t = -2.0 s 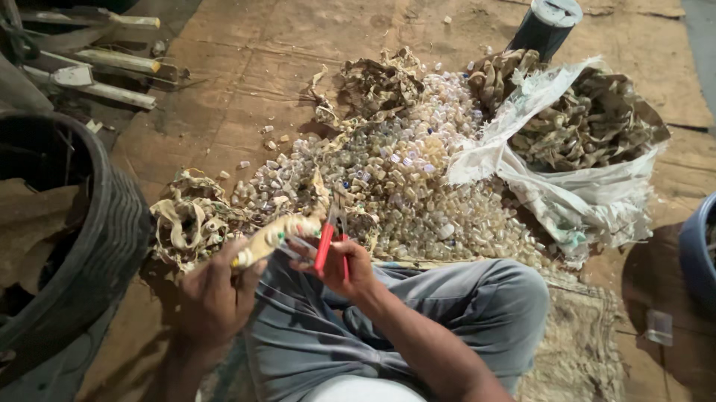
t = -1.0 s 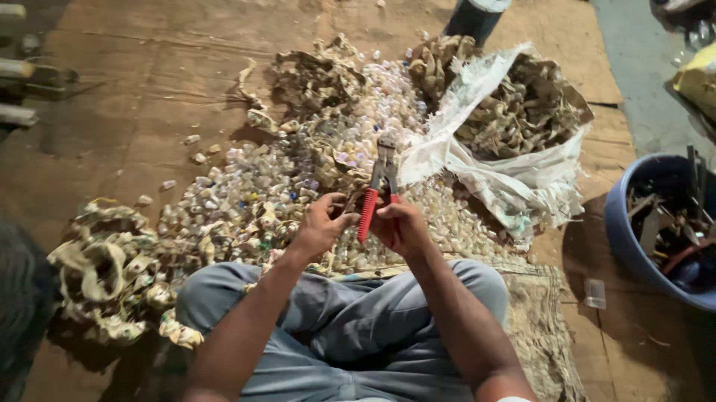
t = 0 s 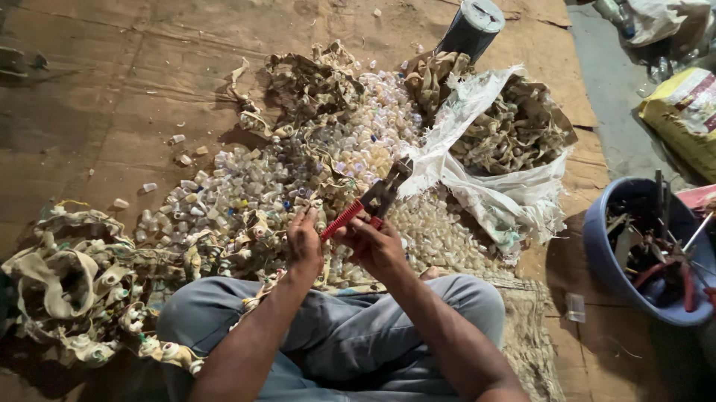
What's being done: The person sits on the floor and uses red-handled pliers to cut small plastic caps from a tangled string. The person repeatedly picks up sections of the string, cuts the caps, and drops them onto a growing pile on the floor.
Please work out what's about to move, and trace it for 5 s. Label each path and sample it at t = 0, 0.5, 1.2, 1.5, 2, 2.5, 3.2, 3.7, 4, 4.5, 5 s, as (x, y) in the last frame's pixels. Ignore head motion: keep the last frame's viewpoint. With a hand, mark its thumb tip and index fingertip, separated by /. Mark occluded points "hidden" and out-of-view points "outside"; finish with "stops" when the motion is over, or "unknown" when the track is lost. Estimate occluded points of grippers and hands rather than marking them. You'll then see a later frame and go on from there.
red-handled pliers: (369, 207) (353, 223) (343, 240) (343, 238) (343, 238) (345, 234) (339, 241) (347, 240) (366, 217) (370, 214) (339, 244)
tangled beige string with plastic caps: (315, 212) (294, 208) (303, 185) (309, 187) (311, 185) (311, 185) (301, 186) (305, 187) (316, 193) (297, 189) (302, 184)
left hand: (309, 207)/(317, 203) (287, 205)/(296, 199) (313, 204)/(296, 179) (317, 207)/(296, 180) (315, 209)/(298, 179) (319, 210)/(299, 177) (309, 205)/(285, 175) (313, 205)/(294, 177) (322, 213)/(303, 185) (304, 207)/(282, 180) (302, 205)/(284, 175)
right hand: (356, 221)/(353, 214) (344, 248)/(337, 237) (353, 277)/(349, 267) (349, 276)/(347, 267) (349, 274)/(344, 263) (341, 261)/(347, 260) (335, 259)/(343, 257) (340, 251)/(338, 254) (349, 222)/(342, 233) (358, 238)/(355, 223) (349, 277)/(336, 235)

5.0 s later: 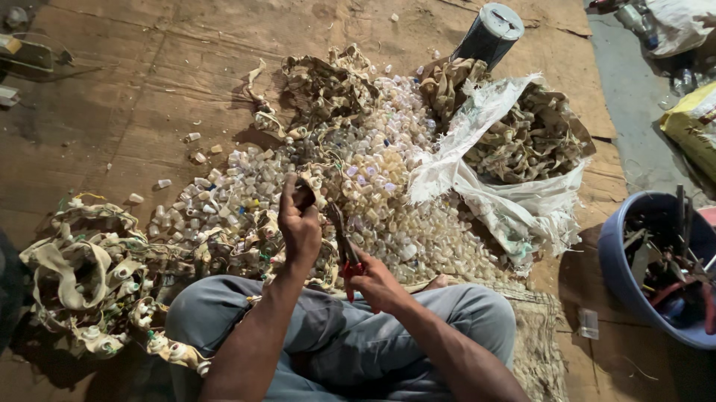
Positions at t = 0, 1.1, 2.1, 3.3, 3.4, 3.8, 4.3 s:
red-handled pliers: (346, 249) (349, 246) (353, 251) (366, 222) (367, 220) (372, 232) (359, 233)
tangled beige string with plastic caps: (311, 186) (323, 192) (285, 187) (321, 204) (322, 205) (315, 196) (321, 193)
left hand: (310, 208)/(294, 177) (318, 210)/(308, 181) (297, 193)/(289, 173) (312, 206)/(320, 193) (315, 205)/(324, 196) (320, 199)/(311, 189) (325, 199)/(319, 189)
right hand: (354, 283)/(343, 239) (341, 271)/(346, 264) (348, 266)/(353, 274) (359, 243)/(355, 227) (361, 249)/(351, 225) (381, 256)/(372, 218) (379, 262)/(370, 223)

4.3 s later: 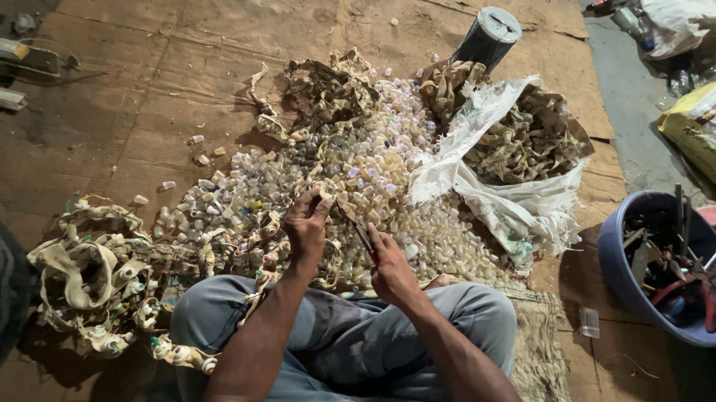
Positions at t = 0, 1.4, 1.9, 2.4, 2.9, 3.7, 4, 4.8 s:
red-handled pliers: (361, 233) (361, 234) (373, 221) (388, 207) (353, 243) (348, 243) (348, 242) (341, 241)
tangled beige string with plastic caps: (323, 194) (317, 194) (332, 206) (315, 202) stops
left hand: (327, 200)/(321, 190) (317, 200)/(315, 190) (333, 211)/(332, 202) (316, 207)/(313, 204) (316, 201)/(311, 219) (313, 198)/(305, 216) (317, 199)/(310, 211) (313, 195)/(313, 205)
right hand: (381, 262)/(372, 223) (357, 249)/(358, 260) (361, 227)/(351, 235) (380, 233)/(376, 227) (353, 267)/(348, 255) (363, 264)/(362, 238) (361, 264)/(361, 236) (343, 274)/(334, 262)

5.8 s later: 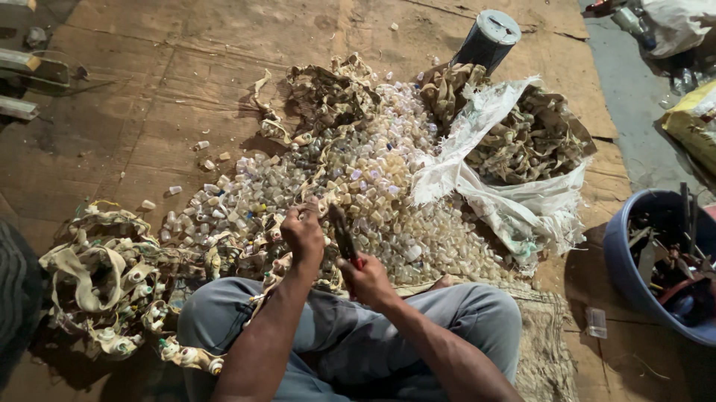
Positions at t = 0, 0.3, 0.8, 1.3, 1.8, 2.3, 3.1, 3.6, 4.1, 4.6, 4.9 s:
red-handled pliers: (346, 246) (354, 244) (369, 233) (395, 215) (393, 212) (385, 224) (371, 228) (365, 235) (355, 240) (355, 237) (349, 239)
tangled beige string with plastic caps: (313, 208) (314, 206) (323, 210) (355, 220) (346, 220) (320, 213) (312, 201) stops
left hand: (314, 199)/(313, 207) (311, 195)/(310, 203) (331, 209)/(320, 211) (346, 218)/(355, 236) (358, 227)/(342, 222) (337, 209)/(319, 212) (325, 204)/(312, 206) (320, 198)/(306, 206) (328, 200)/(312, 207) (329, 202)/(313, 210) (323, 199)/(311, 208)
right hand: (341, 262)/(346, 271) (347, 258)/(352, 271) (361, 248)/(358, 244) (377, 229)/(382, 224) (375, 225)/(383, 216) (382, 231)/(378, 231) (353, 247)/(352, 242) (370, 267)/(367, 262) (365, 271)/(364, 267) (353, 260)/(362, 259) (344, 259)/(355, 272)

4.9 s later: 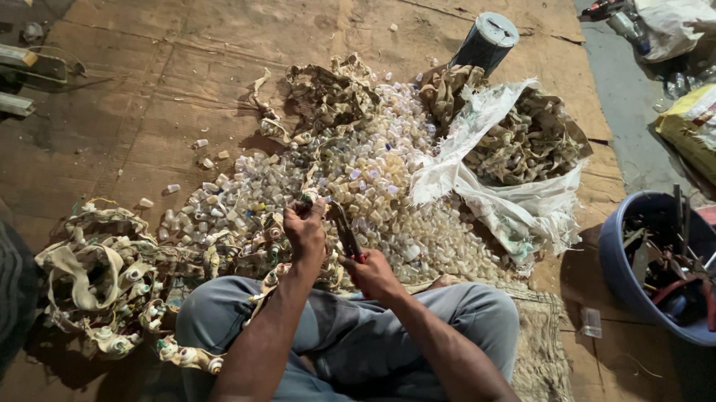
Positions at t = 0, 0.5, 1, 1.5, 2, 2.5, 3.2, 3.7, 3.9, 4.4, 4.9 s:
red-handled pliers: (347, 239) (360, 248) (366, 240) (380, 221) (392, 209) (390, 225) (373, 234) (365, 239) (352, 253) (354, 247) (356, 244)
tangled beige string with plastic caps: (310, 200) (315, 206) (330, 206) (351, 226) (338, 212) (331, 211) (320, 204) stops
left hand: (321, 199)/(309, 208) (314, 209)/(308, 198) (324, 206)/(326, 223) (353, 227)/(352, 233) (356, 229)/(341, 213) (344, 222)/(327, 212) (331, 211)/(314, 202) (330, 210)/(309, 196) (330, 209)/(305, 197) (337, 212)/(313, 198) (334, 210)/(313, 196)
right hand: (342, 260)/(353, 273) (352, 255)/(357, 269) (358, 253)/(356, 253) (361, 232)/(370, 226) (380, 229)/(389, 209) (387, 228)/(385, 227) (361, 247)/(359, 236) (366, 268)/(367, 266) (359, 291)/(361, 281) (367, 284)/(364, 276) (354, 272)/(366, 257)

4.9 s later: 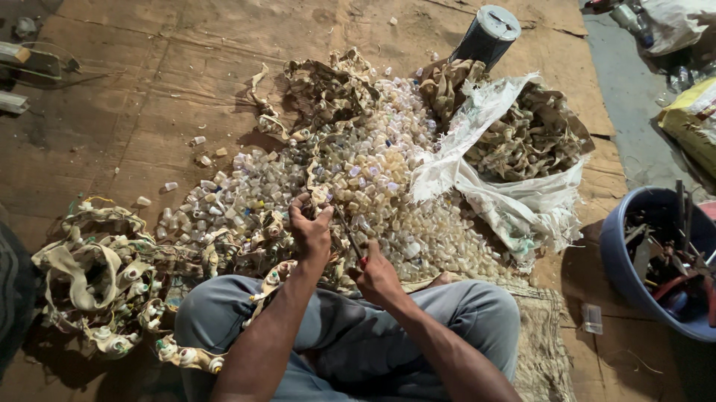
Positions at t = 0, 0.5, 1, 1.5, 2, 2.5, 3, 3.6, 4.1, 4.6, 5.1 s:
red-handled pliers: (352, 241) (362, 242) (365, 236) (385, 213) (387, 206) (395, 212) (366, 232) (374, 225) (363, 229) stops
tangled beige string with plastic caps: (318, 199) (290, 192) (315, 200) (356, 212) (346, 215) (331, 204) (323, 201) (332, 199) (321, 193) (327, 193) (328, 193)
left hand: (330, 207)/(308, 194) (298, 198)/(283, 191) (315, 197)/(321, 197) (357, 224)/(356, 213) (359, 219)/(341, 214) (340, 211)/(324, 211) (328, 208)/(317, 214) (334, 207)/(327, 210) (325, 198)/(317, 202) (332, 201)/(322, 202) (335, 203)/(323, 203)
right hand: (350, 269)/(362, 254) (353, 258)/(361, 274) (356, 248)/(354, 254) (372, 218)/(370, 219) (368, 223)/(374, 216) (386, 216)/(388, 216) (357, 231)/(349, 240) (356, 244)/(356, 231) (379, 264)/(373, 255) stops

